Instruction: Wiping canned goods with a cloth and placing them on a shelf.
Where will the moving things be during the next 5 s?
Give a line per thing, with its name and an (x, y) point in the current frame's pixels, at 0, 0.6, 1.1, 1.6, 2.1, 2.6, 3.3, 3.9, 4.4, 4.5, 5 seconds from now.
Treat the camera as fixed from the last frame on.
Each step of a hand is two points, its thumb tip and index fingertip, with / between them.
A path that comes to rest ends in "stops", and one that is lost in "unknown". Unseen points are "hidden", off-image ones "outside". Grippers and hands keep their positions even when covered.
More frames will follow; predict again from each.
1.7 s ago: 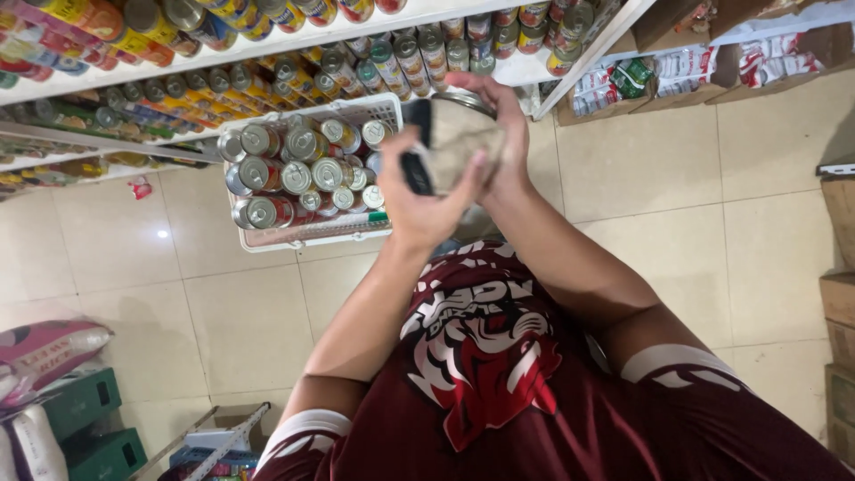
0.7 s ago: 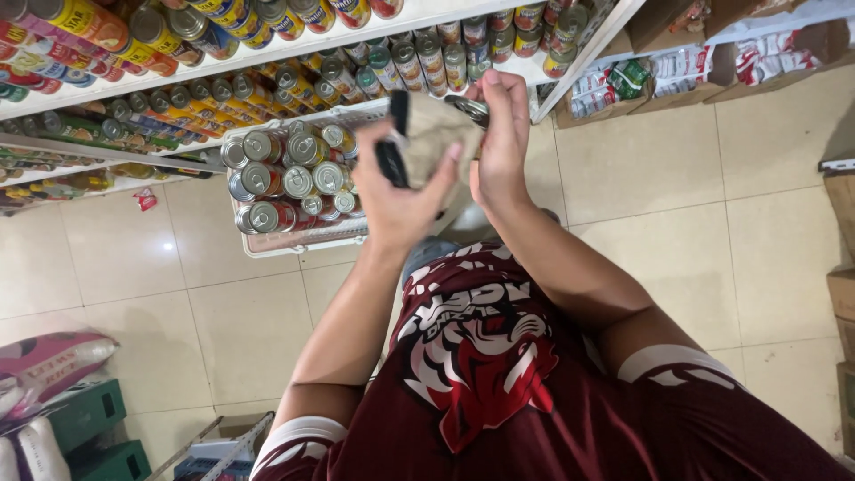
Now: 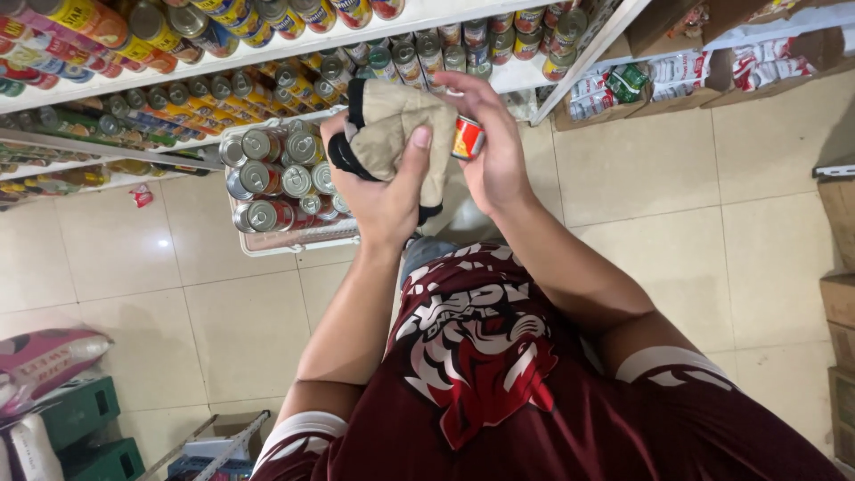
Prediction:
beige cloth with black trim: (387, 131) (415, 140) (370, 117) (390, 120) (382, 124) (416, 162) (424, 121) (445, 120) (474, 153) (456, 121) (460, 146)
small yellow-orange can: (465, 136) (466, 119) (449, 142) (454, 130) (455, 135) (468, 125) (475, 151) (484, 147) (503, 143) (491, 152) (495, 146)
left hand: (419, 137)/(371, 115) (449, 154)/(401, 129) (399, 116)/(349, 100) (423, 129)/(369, 110) (413, 123)/(358, 107) (454, 159)/(396, 146) (459, 140)/(409, 108) (470, 140)/(435, 101) (491, 182)/(465, 134) (478, 149)/(443, 108) (477, 174)/(437, 129)
right hand: (473, 101)/(441, 74) (515, 76)/(451, 76) (452, 107)/(445, 69) (466, 94)/(449, 69) (468, 98)/(456, 57) (516, 85)/(459, 86) (502, 99)/(482, 102) (502, 103)/(485, 110) (510, 102)/(485, 106) (505, 105)/(484, 110) (504, 106)/(477, 107)

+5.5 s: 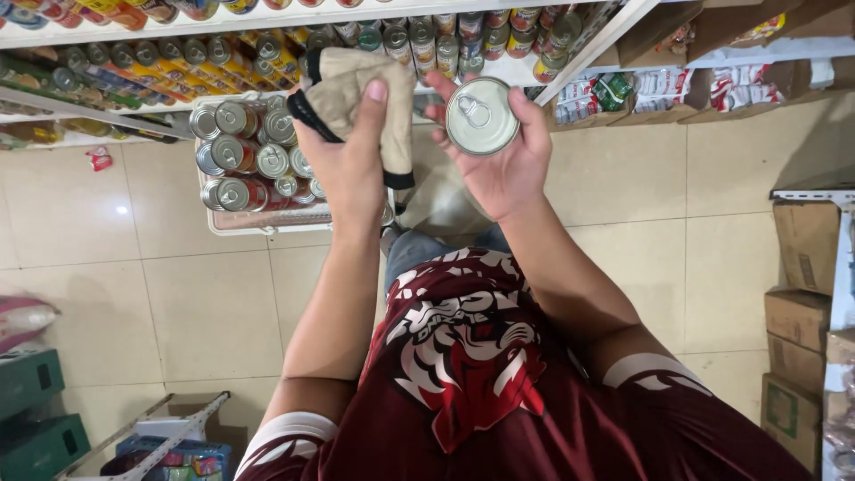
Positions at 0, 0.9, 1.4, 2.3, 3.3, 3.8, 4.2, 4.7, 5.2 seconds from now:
beige cloth with black trim: (358, 104) (383, 139) (419, 167) (453, 143) (457, 141) (391, 184) (324, 226) (269, 242) (255, 236)
small yellow-orange can: (481, 116) (486, 88) outside outside outside hidden hidden hidden hidden
left hand: (381, 90)/(346, 76) (387, 133)/(375, 112) (428, 148)/(418, 132) (459, 137)/(451, 127) (467, 134)/(459, 123) (396, 171)/(376, 162) (321, 217)/(321, 218) (263, 231)/(265, 230) (247, 227)/(253, 227)
right hand: (513, 93)/(463, 75) (516, 84)/(474, 71) outside outside outside (444, 76)/(440, 70) (352, 128)/(356, 129) (273, 102)/(253, 74) (257, 134)/(219, 104)

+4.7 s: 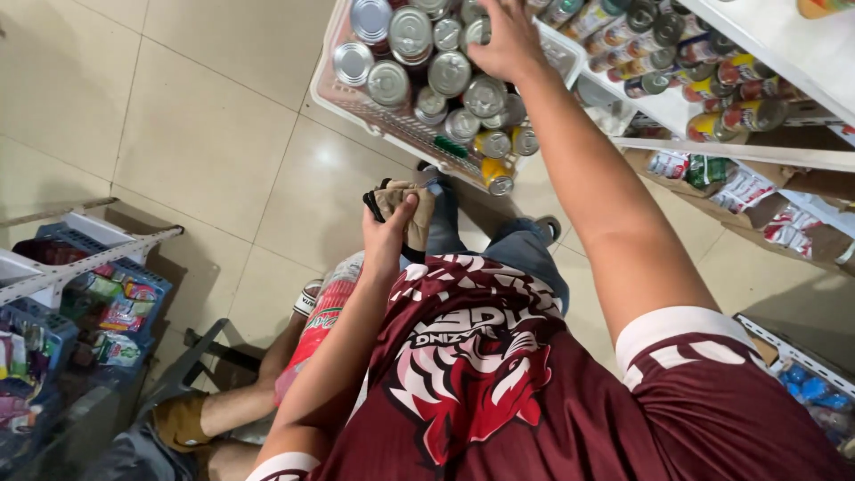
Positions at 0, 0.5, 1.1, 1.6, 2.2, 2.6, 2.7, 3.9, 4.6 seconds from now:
beige cloth with black trim: (403, 211) (389, 193) (441, 153) (692, 189) (814, 175) (850, 177) (827, 169) (748, 278) (830, 249)
short red-orange can: hidden hidden (539, 107) (639, 152) (821, 234) (851, 241) outside (810, 236) outside
left hand: (409, 202)/(401, 192) (391, 183)/(386, 177) (466, 149)/(435, 134) (677, 223)/(689, 166) (806, 213)/(823, 152) (833, 223)/outside (814, 214)/(832, 144) (774, 293)/(785, 266) (805, 259)/outside
right hand: (476, 43)/outside (429, 59)/outside (576, 96)/(542, 84) (736, 173)/(698, 156) outside outside outside outside/(838, 158) outside

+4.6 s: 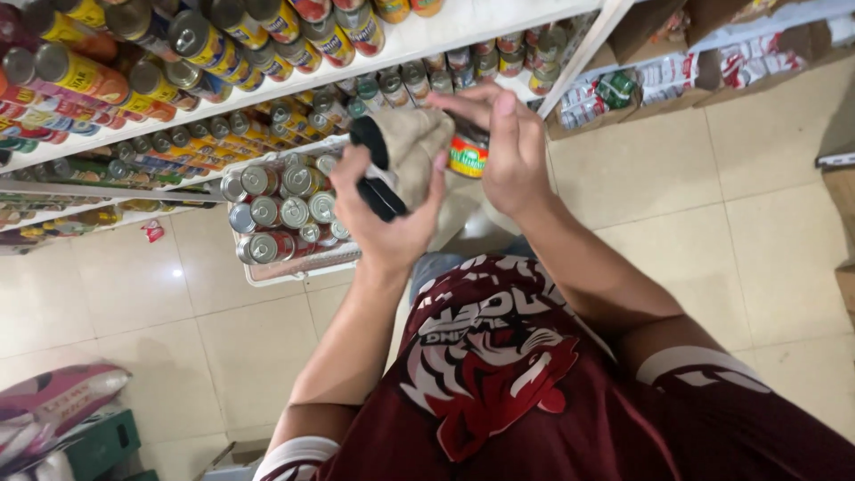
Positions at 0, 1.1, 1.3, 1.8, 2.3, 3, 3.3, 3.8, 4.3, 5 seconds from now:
beige cloth with black trim: (401, 158) (426, 153) (407, 154) (458, 183) (428, 190) (403, 181) (380, 157) (398, 140) (444, 121) (474, 169)
short red-orange can: (468, 148) (493, 151) (485, 160) (474, 123) (484, 151) (469, 160) (464, 157) (485, 148) (519, 144) (532, 123)
left hand: (435, 163)/(369, 143) (455, 164)/(396, 146) (438, 152)/(384, 137) (494, 194)/(438, 178) (458, 186)/(401, 176) (439, 184)/(380, 181) (421, 160)/(370, 152) (445, 144)/(384, 135) (483, 119)/(429, 119) (506, 165)/(456, 151)
right hand: (504, 99)/(442, 104) (509, 117)/(477, 102) (508, 130)/(493, 82) (506, 100)/(492, 89) (508, 127)/(494, 110) (487, 127)/(471, 117) (488, 116)/(474, 107) (513, 104)/(495, 93) (587, 113)/(547, 130) (570, 86)/(541, 84)

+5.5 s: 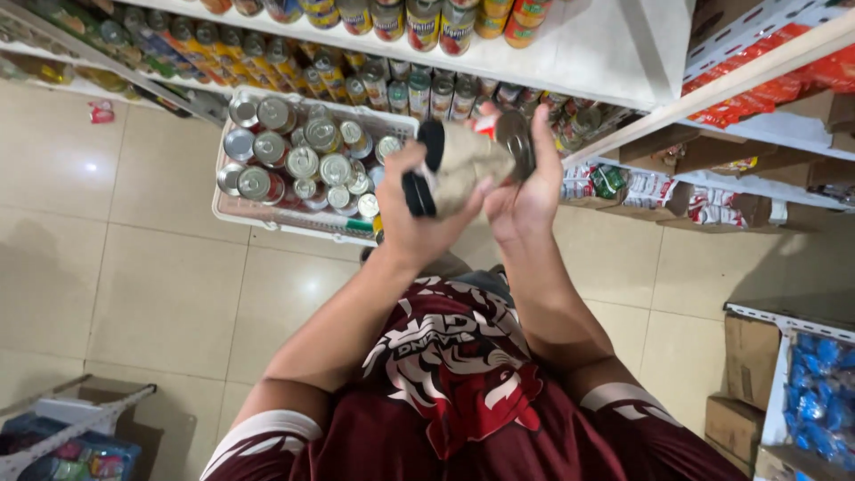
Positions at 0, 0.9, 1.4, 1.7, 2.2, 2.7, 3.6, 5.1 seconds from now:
beige cloth with black trim: (454, 168) (480, 164) (462, 160) (439, 180) (489, 198) (451, 171) (479, 195) (493, 152)
short red-orange can: (506, 144) (542, 179) (535, 176) (512, 176) (513, 133) (523, 176) (528, 167) (509, 177)
left hand: (490, 188)/(430, 152) (505, 186)/(468, 147) (492, 179)/(431, 135) (479, 175)/(440, 151) (506, 218)/(462, 175) (493, 179)/(430, 154) (505, 214)/(460, 170) (489, 174)/(480, 134)
right hand: (541, 106)/(503, 109) (564, 157)/(537, 136) (553, 147)/(519, 134) (575, 127)/(512, 134) (548, 132)/(531, 106) (543, 159)/(519, 124) (538, 158)/(515, 142) (532, 140)/(502, 102)

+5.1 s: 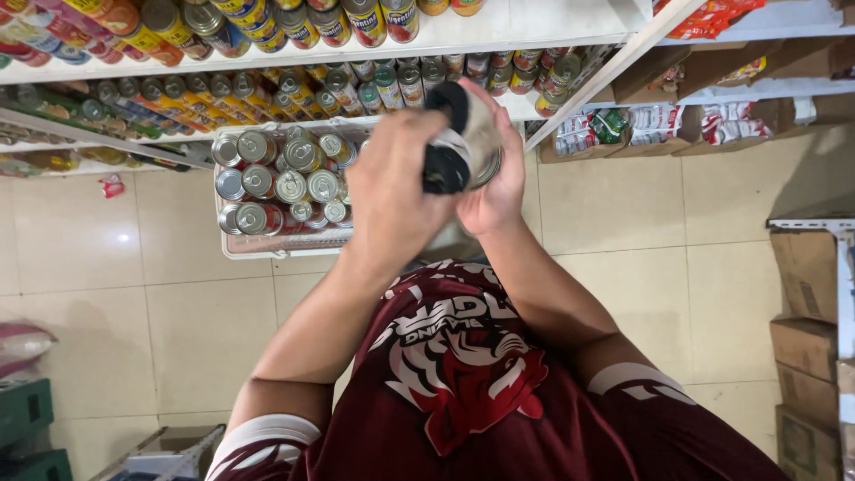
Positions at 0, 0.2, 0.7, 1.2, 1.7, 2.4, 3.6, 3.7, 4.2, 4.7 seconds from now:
beige cloth with black trim: (460, 136) (434, 139) (459, 155) (443, 179) (416, 147) (441, 168) (449, 153) (454, 152) (477, 168) (461, 170)
short red-orange can: (486, 158) (482, 145) (493, 158) (474, 150) (471, 149) (475, 148) (472, 121) (472, 116) (488, 114) (496, 115)
left hand: (462, 159)/(441, 121) (449, 148)/(425, 122) (469, 178)/(445, 140) (463, 202)/(433, 160) (449, 167)/(406, 135) (469, 194)/(434, 151) (468, 154)/(430, 136) (469, 157)/(437, 134) (488, 184)/(453, 148) (475, 176)/(435, 152)
right hand: (502, 116)/(464, 83) (515, 116)/(482, 89) (493, 139)/(480, 126) (512, 125)/(479, 113) (506, 123)/(474, 112) (500, 130)/(472, 121) (500, 107)/(454, 122) (501, 108)/(456, 120) (530, 93)/(472, 88) (541, 99)/(483, 80)

